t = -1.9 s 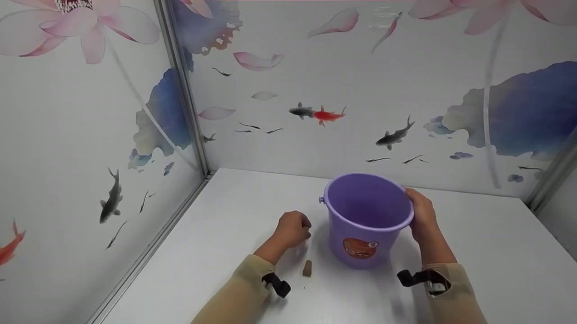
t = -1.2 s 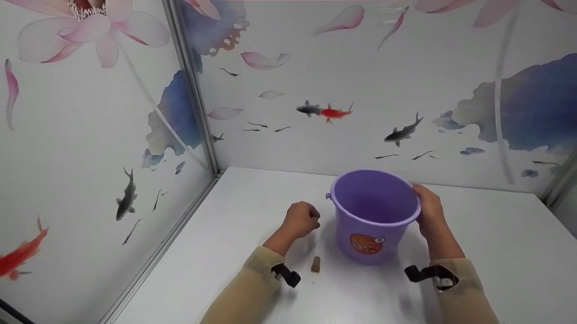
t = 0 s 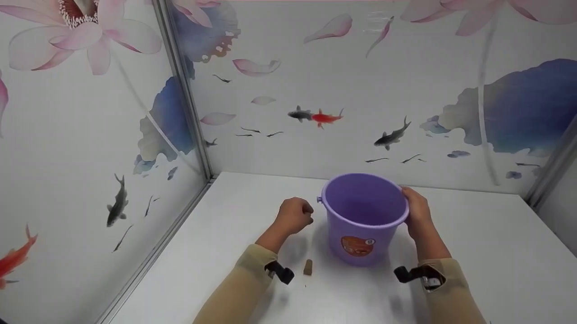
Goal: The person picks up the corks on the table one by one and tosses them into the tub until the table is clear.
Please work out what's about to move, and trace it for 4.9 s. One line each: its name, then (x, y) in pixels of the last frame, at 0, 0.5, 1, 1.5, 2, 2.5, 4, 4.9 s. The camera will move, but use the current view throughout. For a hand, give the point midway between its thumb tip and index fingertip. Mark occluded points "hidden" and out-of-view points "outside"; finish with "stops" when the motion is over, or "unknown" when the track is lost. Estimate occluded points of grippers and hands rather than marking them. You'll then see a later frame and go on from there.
left hand: (316, 214) (315, 213) (311, 209) (309, 206) (313, 202) (319, 194) (333, 184) (342, 181)

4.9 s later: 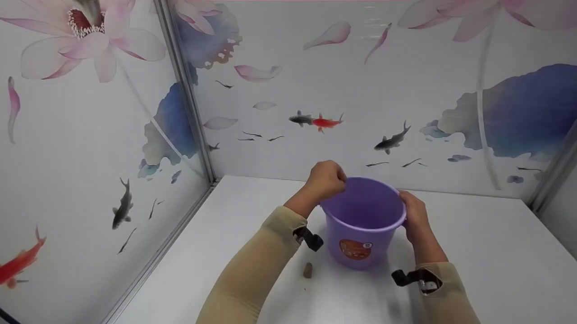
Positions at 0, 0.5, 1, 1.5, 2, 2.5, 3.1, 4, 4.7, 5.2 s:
left hand: (340, 185) (354, 187) (359, 187) (362, 188) (368, 192) (369, 193) (366, 197) (359, 201) (351, 212) (343, 221)

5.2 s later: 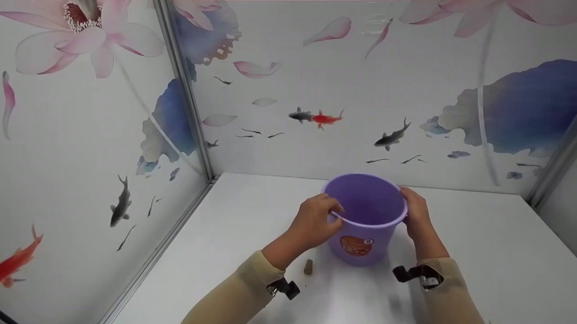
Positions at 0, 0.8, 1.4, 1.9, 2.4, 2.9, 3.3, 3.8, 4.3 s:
left hand: (344, 217) (330, 232) (328, 239) (325, 243) (325, 247) (323, 249) (322, 252) stops

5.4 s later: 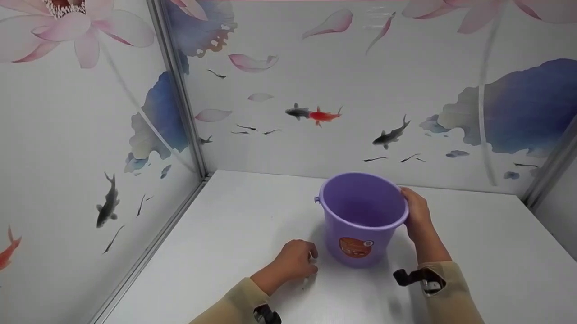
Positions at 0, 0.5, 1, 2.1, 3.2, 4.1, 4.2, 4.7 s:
left hand: (319, 263) (316, 265) (315, 270) (314, 271) (318, 262) (316, 247) (315, 246) (314, 240)

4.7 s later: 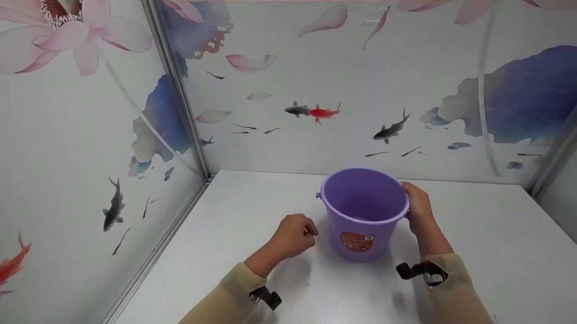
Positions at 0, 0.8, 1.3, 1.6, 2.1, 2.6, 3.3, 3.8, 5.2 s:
small brown cork: (307, 231) (305, 229) (305, 222) (307, 217) (310, 211) (313, 202) (324, 197) hidden hidden
left hand: (317, 237) (314, 233) (316, 227) (318, 224) (321, 217) (327, 207) (337, 202) (347, 199) (366, 181)

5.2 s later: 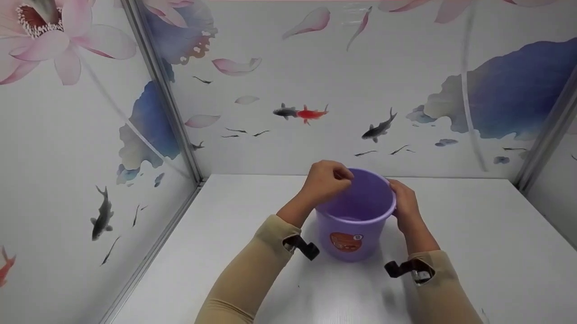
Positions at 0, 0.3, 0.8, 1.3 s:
left hand: (352, 181) (355, 179) (359, 174) (362, 174)

